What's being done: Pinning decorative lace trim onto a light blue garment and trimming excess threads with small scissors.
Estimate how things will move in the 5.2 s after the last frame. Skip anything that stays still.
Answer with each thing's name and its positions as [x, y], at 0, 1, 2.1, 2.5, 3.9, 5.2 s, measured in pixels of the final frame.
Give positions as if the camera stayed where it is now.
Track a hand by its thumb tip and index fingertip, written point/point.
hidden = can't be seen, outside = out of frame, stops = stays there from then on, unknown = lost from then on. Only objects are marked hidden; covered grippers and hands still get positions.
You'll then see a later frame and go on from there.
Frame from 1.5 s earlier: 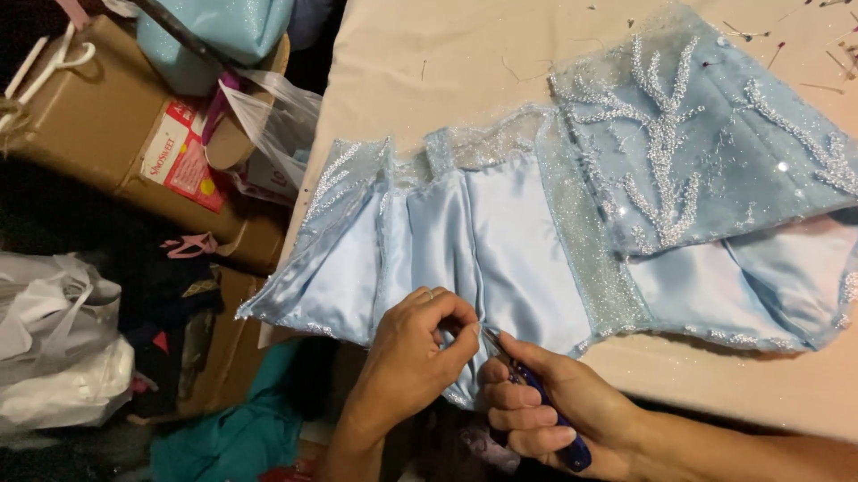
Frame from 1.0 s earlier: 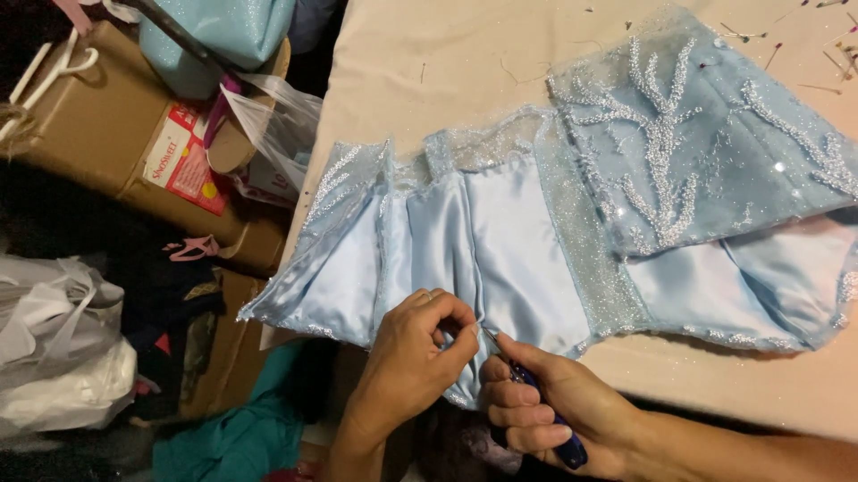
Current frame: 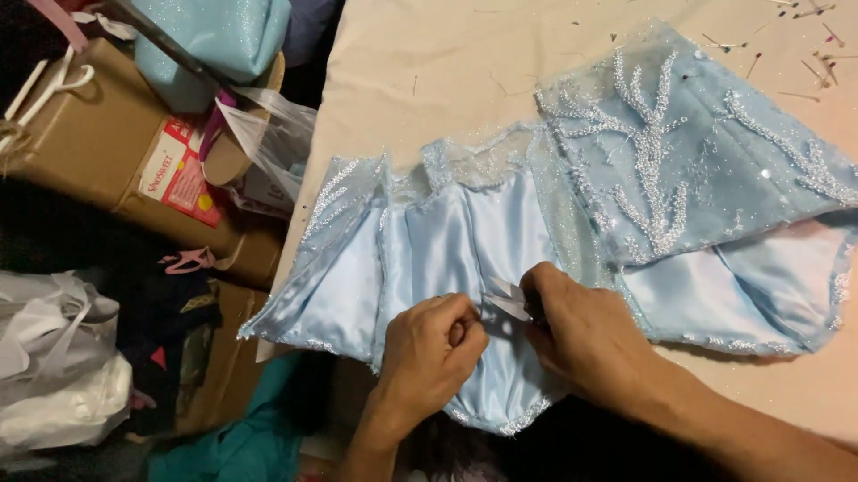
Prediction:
small dark blue thread snips: [523, 308] [515, 321] [538, 321] [537, 318] [529, 340] [515, 320]
left hand: [469, 329]/[454, 342] [511, 380]/[464, 327] [471, 343]/[483, 317] [480, 315]/[491, 308] [519, 382]/[485, 314] [521, 368]/[452, 328]
right hand: [527, 328]/[537, 298] [509, 346]/[514, 305] [507, 363]/[537, 307] [508, 350]/[537, 305] [531, 362]/[541, 351] [512, 337]/[501, 344]

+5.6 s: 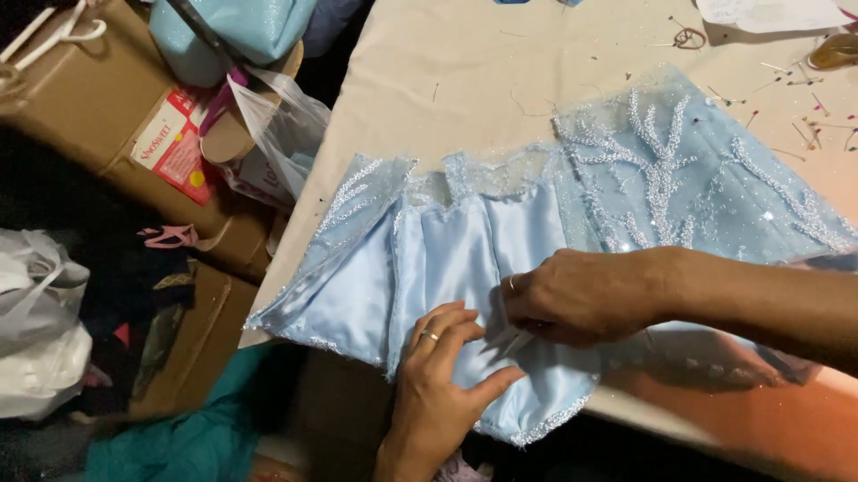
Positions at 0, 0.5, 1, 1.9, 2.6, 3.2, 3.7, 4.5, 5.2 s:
light blue satin bodice with lace trim: [576, 252] [576, 258] [588, 262] [595, 261] [593, 259] [588, 258] [583, 259] [594, 268] [594, 258]
small dark blue thread snips: [526, 331] [520, 319] [586, 222] [582, 362] [574, 362] [571, 358] [510, 311] [546, 219] [562, 348]
left hand: [520, 370]/[483, 334] [490, 355]/[486, 344] [492, 343]/[485, 337] [486, 309]/[456, 323] [500, 288]/[476, 313] [491, 324]/[470, 334] [491, 349]/[464, 336] [498, 310]/[499, 292] [485, 300]/[492, 314]
right hand: [532, 334]/[533, 331] [511, 350]/[496, 366] [555, 251]/[579, 242] [582, 349]/[541, 342] [547, 368]/[514, 341] [550, 373]/[527, 338] [502, 324]/[495, 309] [518, 236]/[523, 253] [547, 381]/[515, 331]

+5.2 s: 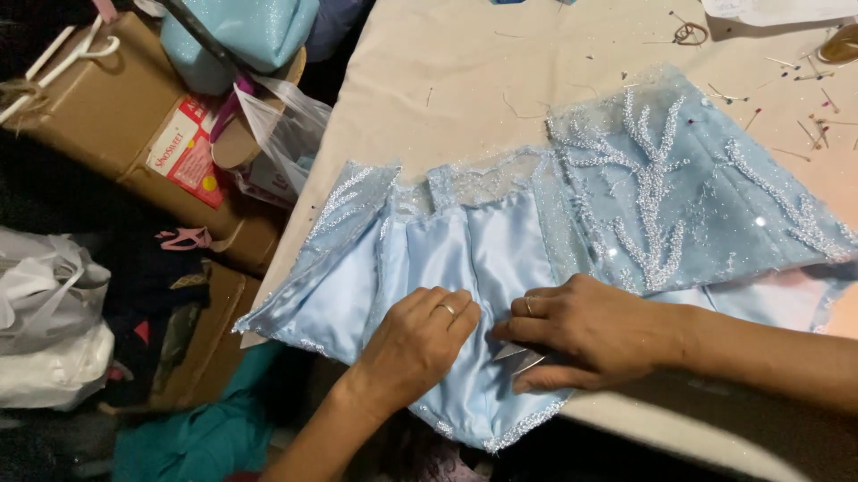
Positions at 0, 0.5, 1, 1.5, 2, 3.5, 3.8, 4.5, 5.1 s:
light blue satin bodice with lace trim: [568, 265] [565, 267] [564, 267] [566, 267] [571, 266] [529, 270] [486, 255] [585, 279] [594, 300]
small dark blue thread snips: [534, 355] [499, 308] [490, 309] [536, 292] [534, 317] [657, 246] outside outside [827, 428]
left hand: [462, 307]/[469, 320] [453, 293]/[473, 299] [455, 296]/[469, 303] [476, 344]/[445, 330] [464, 294]/[434, 317] [350, 257]/[320, 254] [306, 211]/[280, 215] [625, 353]/[633, 334] [753, 393]/[753, 379]
right hand: [516, 388]/[491, 338] [502, 305]/[511, 294] [494, 304]/[506, 300] [529, 339]/[533, 298] [508, 337]/[519, 316] [684, 231]/[676, 228] outside [851, 366]/outside [796, 423]/[813, 432]

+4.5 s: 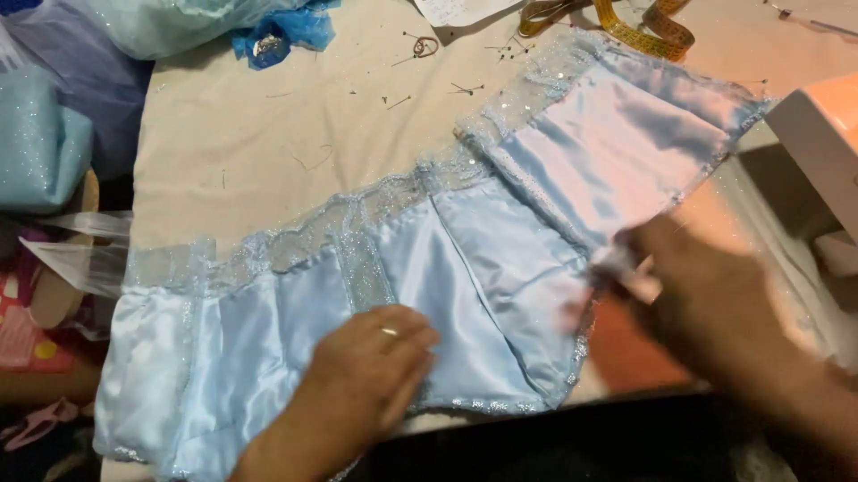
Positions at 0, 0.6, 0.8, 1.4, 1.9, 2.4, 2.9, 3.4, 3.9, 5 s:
light blue satin bodice with lace trim: [375, 308] [412, 313] [406, 315] [401, 299] [402, 288] [408, 287] stops
small dark blue thread snips: [630, 274] [610, 337] [657, 351] [576, 346] stops
left hand: [431, 357]/[435, 336] [553, 335]/[550, 322] [554, 326]/[559, 326] [571, 320]/[564, 321] [571, 317]/[567, 320] [575, 320]/[574, 325] [576, 315]/[576, 322] stops
right hand: [606, 280]/[633, 253] [590, 344]/[604, 345] [614, 378]/[624, 337] [572, 359]/[610, 373] [571, 358]/[608, 379] [574, 356]/[603, 373] [575, 363]/[609, 372] [580, 359]/[609, 376] [575, 351]/[606, 377] [577, 354]/[602, 369]

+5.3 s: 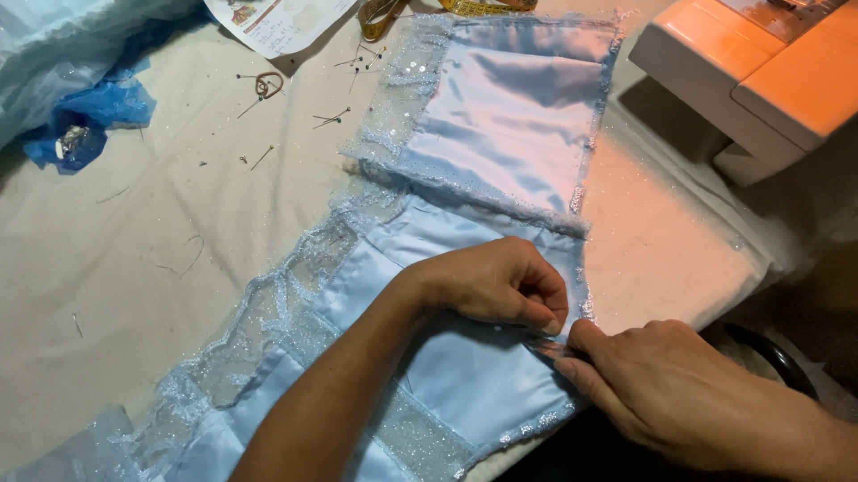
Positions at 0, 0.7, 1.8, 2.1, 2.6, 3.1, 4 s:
light blue satin bodice with lace trim: [351, 372] [350, 379] [344, 390] [348, 385] [348, 383] [348, 378] [347, 376]
small dark blue thread snips: [555, 349] [552, 344] [585, 334] [593, 369] [587, 325] [558, 349] [538, 316]
left hand: [543, 325]/[547, 333] [544, 325]/[548, 331] [488, 324]/[501, 329] [506, 351]/[503, 326] [527, 313]/[525, 308] [516, 305]/[507, 308] [523, 310]/[507, 306]
right hand: [557, 372]/[595, 376] [550, 361]/[581, 358] [586, 352]/[629, 358] [575, 396]/[592, 369] [568, 361]/[586, 329] [572, 366]/[573, 365] [521, 305]/[593, 346]

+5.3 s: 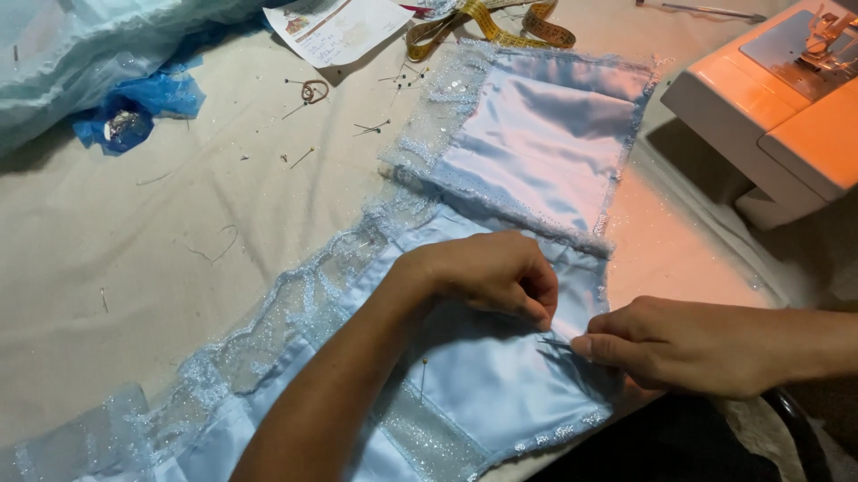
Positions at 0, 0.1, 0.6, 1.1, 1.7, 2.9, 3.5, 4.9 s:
small dark blue thread snips: [567, 345] [569, 346] [548, 325] [542, 328] [535, 338] [537, 322] [533, 323] [609, 341]
left hand: [543, 325]/[535, 326] [518, 332]/[515, 328] [526, 314]/[526, 317] [531, 291]/[531, 291] [504, 317]/[501, 316] [521, 314]/[515, 313] [521, 314]/[519, 312] [504, 299]/[499, 302]
right hand: [573, 346]/[632, 375] [574, 347]/[639, 373] [548, 324]/[605, 356] [547, 323]/[609, 349] [541, 334]/[598, 358] [541, 319]/[599, 348] [536, 319]/[593, 365] [581, 387]/[621, 352]

